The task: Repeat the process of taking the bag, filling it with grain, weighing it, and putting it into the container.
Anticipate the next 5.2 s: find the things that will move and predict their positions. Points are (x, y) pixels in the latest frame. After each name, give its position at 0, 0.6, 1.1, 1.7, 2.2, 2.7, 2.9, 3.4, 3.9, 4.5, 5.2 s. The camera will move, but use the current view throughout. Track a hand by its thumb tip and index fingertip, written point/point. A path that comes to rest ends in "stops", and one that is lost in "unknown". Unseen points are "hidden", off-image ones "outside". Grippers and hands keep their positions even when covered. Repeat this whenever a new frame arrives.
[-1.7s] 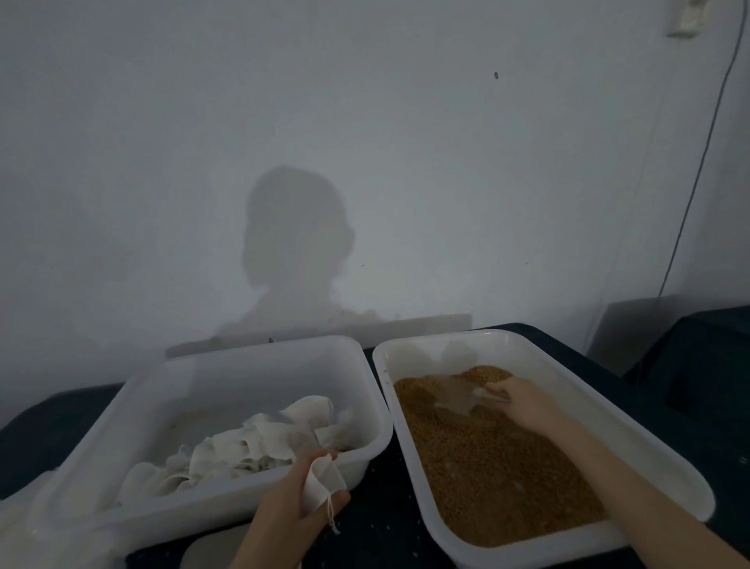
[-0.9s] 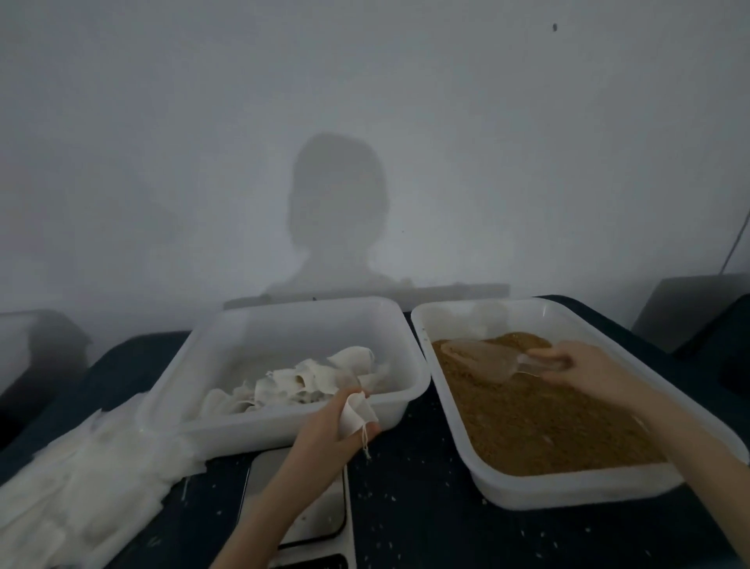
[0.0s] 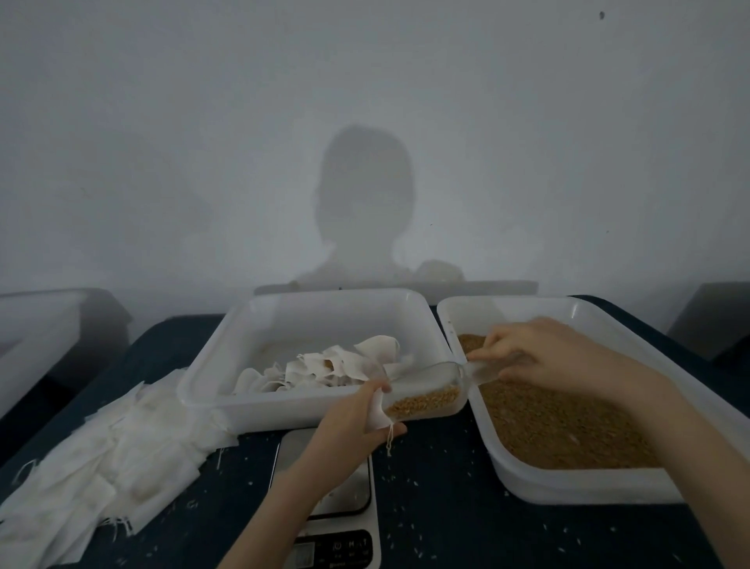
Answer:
clear plastic scoop: (438, 387) (418, 368) (438, 381) (510, 379) (515, 397) (520, 415) stops
white drawstring bag: (380, 411) (378, 408) (376, 404) (371, 404) (357, 426) (328, 449) (316, 449) (314, 449) (314, 449) (295, 451) (285, 350)
left hand: (406, 425)/(395, 389) (403, 411)/(390, 378) (395, 409)/(394, 384) (387, 392)/(396, 392) (370, 399)/(379, 397) (298, 454)/(321, 453) (309, 440)/(314, 427) (247, 428)/(269, 435) (241, 432)/(263, 441) stops
right hand: (486, 370)/(455, 355) (460, 318)/(428, 315) (493, 368)/(468, 350) (551, 395)/(533, 384) (472, 383)/(463, 372) (346, 440)/(342, 429) (337, 437)/(336, 431) (397, 411)/(383, 421) (396, 411)/(383, 424) (275, 454)/(273, 422) (278, 324)/(272, 329)

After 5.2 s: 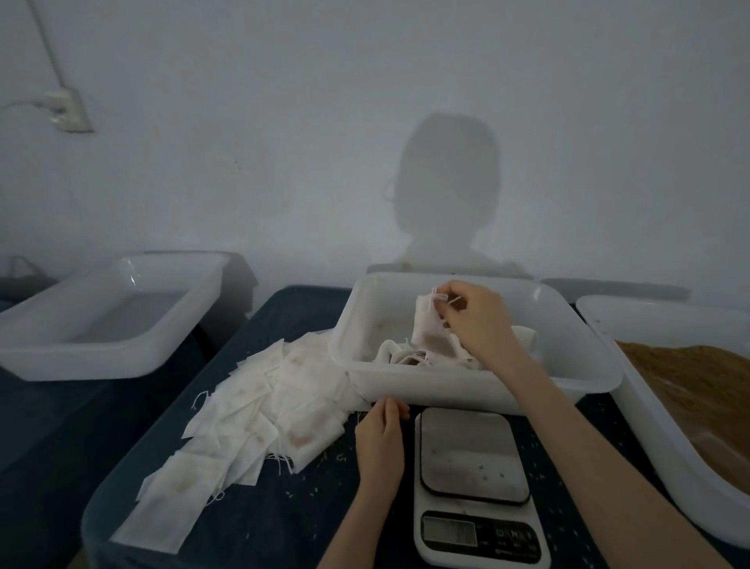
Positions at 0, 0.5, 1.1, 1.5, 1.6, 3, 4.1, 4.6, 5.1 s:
white drawstring bag: (434, 326) (423, 359) hidden hidden hidden hidden hidden hidden hidden
white drawstring bag: hidden hidden hidden hidden hidden (494, 446) (512, 437) (499, 435) (509, 426)
left hand: (388, 404)/(409, 417) (391, 404)/(410, 418) (304, 412)/(303, 396) (304, 397)/(302, 396) (307, 393)/(308, 391) (508, 409)/(505, 410) (507, 401)/(504, 403) (510, 415)/(517, 413) (498, 408)/(508, 414)
right hand: (435, 299)/(431, 303) (434, 350)/(412, 355) (413, 397)/(398, 403) (414, 425)/(398, 431) (414, 426)/(398, 433) (492, 394)/(487, 408) (521, 400)/(508, 407) (504, 410)/(502, 410) (524, 404)/(529, 403)

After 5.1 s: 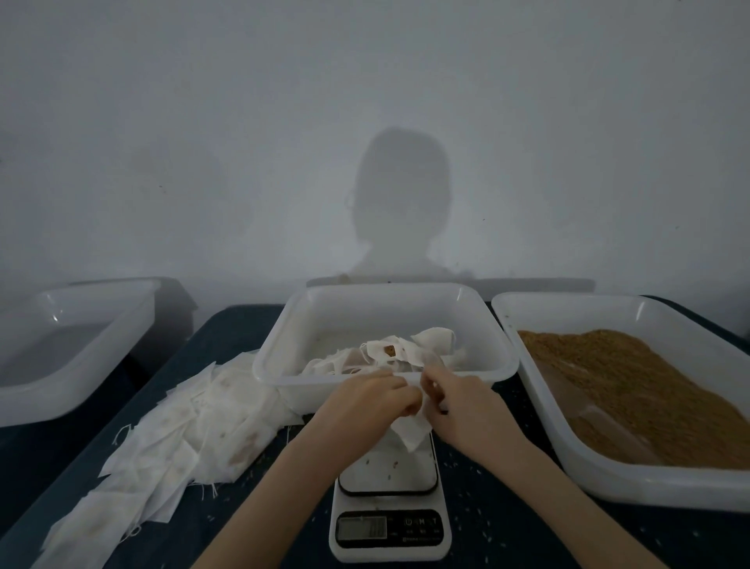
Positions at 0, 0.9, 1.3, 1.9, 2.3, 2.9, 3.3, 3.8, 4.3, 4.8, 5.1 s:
clear plastic scoop: (591, 414) (591, 414) (591, 414) (591, 414) (574, 401) (632, 424) (632, 447) (620, 416) (582, 387) (571, 380) (569, 382)
white drawstring bag: (411, 422) (422, 415) (423, 400) (475, 393) (490, 403) (496, 398) (503, 399) (500, 395) (490, 394) (476, 395) (475, 395)
left hand: (403, 407)/(411, 411) (432, 404)/(435, 397) (441, 431)/(434, 368) (473, 414)/(479, 387) (488, 422)/(491, 407) (493, 417)/(500, 394) (499, 421)/(512, 396) (497, 418)/(508, 394) (487, 416)/(494, 387) (476, 411)/(474, 378) (475, 413)/(473, 376)
right hand: (425, 400)/(426, 399) (431, 398)/(427, 414) (427, 394)/(428, 403) (592, 374)/(593, 382) (613, 443)/(619, 428) (700, 406)/(680, 411) (710, 436)/(674, 441) (706, 442)/(673, 426) (653, 404)/(628, 384) (649, 393)/(621, 375) (651, 393)/(624, 374)

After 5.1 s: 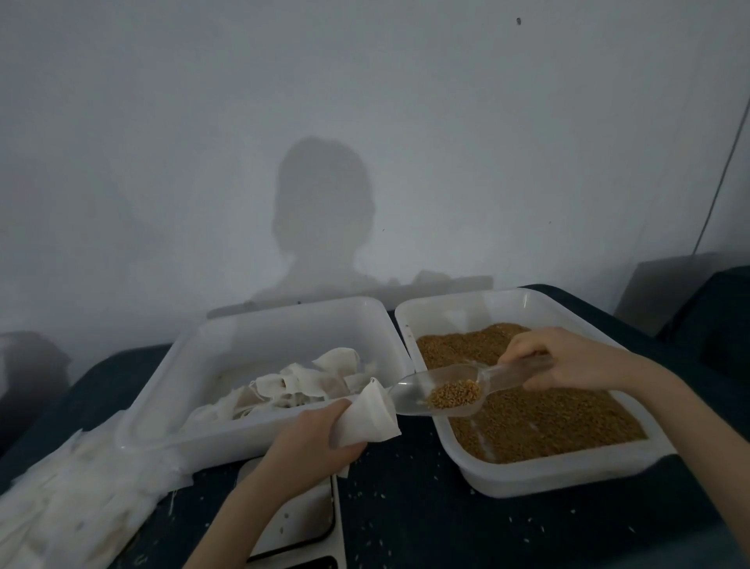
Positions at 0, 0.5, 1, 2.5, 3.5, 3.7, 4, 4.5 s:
clear plastic scoop: (454, 388) (436, 401) (420, 393) (547, 371) (478, 357) (462, 372) (450, 383) (435, 392)
white drawstring bag: (368, 419) (373, 422) (372, 427) (411, 407) (388, 407) (384, 409) (378, 413) (381, 419)
left hand: (367, 438)/(365, 398) (384, 436)/(377, 393) (395, 442)/(372, 393) (431, 408)/(414, 403) (411, 407)/(395, 390) (408, 413)/(396, 397) (403, 421)/(388, 399) (404, 427)/(388, 407)
right hand: (521, 388)/(496, 374) (494, 397)/(473, 384) (473, 372)/(438, 357) (617, 365)/(582, 356) (533, 371)/(509, 346) (525, 374)/(494, 351) (511, 374)/(480, 356) (493, 372)/(462, 360)

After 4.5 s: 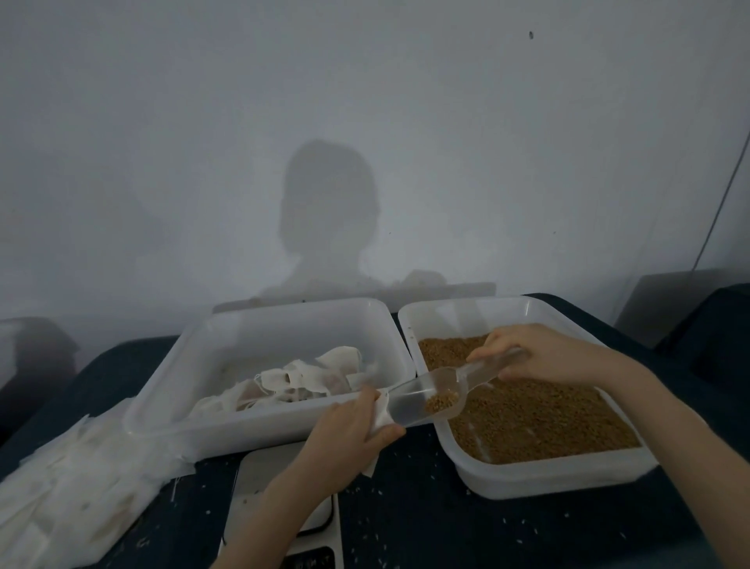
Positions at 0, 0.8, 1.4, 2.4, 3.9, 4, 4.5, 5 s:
clear plastic scoop: (436, 392) (390, 355) (381, 351) (413, 342) (475, 424) stops
white drawstring bag: (382, 417) (369, 407) (368, 404) (328, 391) (294, 411) (291, 411) (282, 452) (280, 478)
left hand: (404, 425)/(389, 405) (390, 405)/(371, 408) (386, 398)/(368, 398) (342, 381)/(329, 388) (308, 401)/(292, 412) (305, 399)/(287, 411) (292, 445)/(289, 445) (280, 495)/(280, 455)
right hand: (493, 375)/(463, 362) (412, 289)/(380, 290) (398, 273)/(363, 288) (472, 343)/(458, 325) (456, 377)/(465, 395) (401, 369)/(400, 385) (283, 445)/(277, 428) (318, 464)/(307, 446)

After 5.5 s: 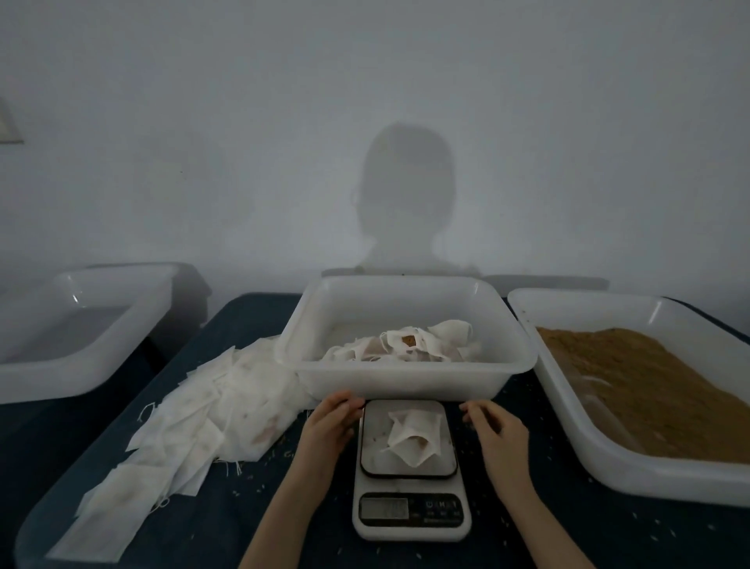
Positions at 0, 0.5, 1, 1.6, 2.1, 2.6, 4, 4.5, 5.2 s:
white drawstring bag: (414, 436) (414, 436) (414, 436) (406, 441) (414, 434) (456, 321) hidden hidden hidden
white drawstring bag: hidden hidden hidden hidden hidden hidden (276, 405) (278, 416) (343, 412)
left hand: (356, 409)/(359, 397) (333, 411)/(339, 403) (335, 412)/(340, 406) (337, 415)/(342, 409) (338, 417)/(344, 411) (338, 416)/(344, 410) (260, 398)/(267, 393) (270, 386)/(264, 395) (347, 381)/(351, 375)
right hand: (469, 409)/(461, 409) (476, 406)/(465, 417) (461, 420)/(454, 409) (419, 422)/(395, 417) (404, 417)/(393, 416) (467, 295)/(458, 298) (366, 406)/(357, 404) (324, 422)/(312, 420) (348, 380)/(347, 409)

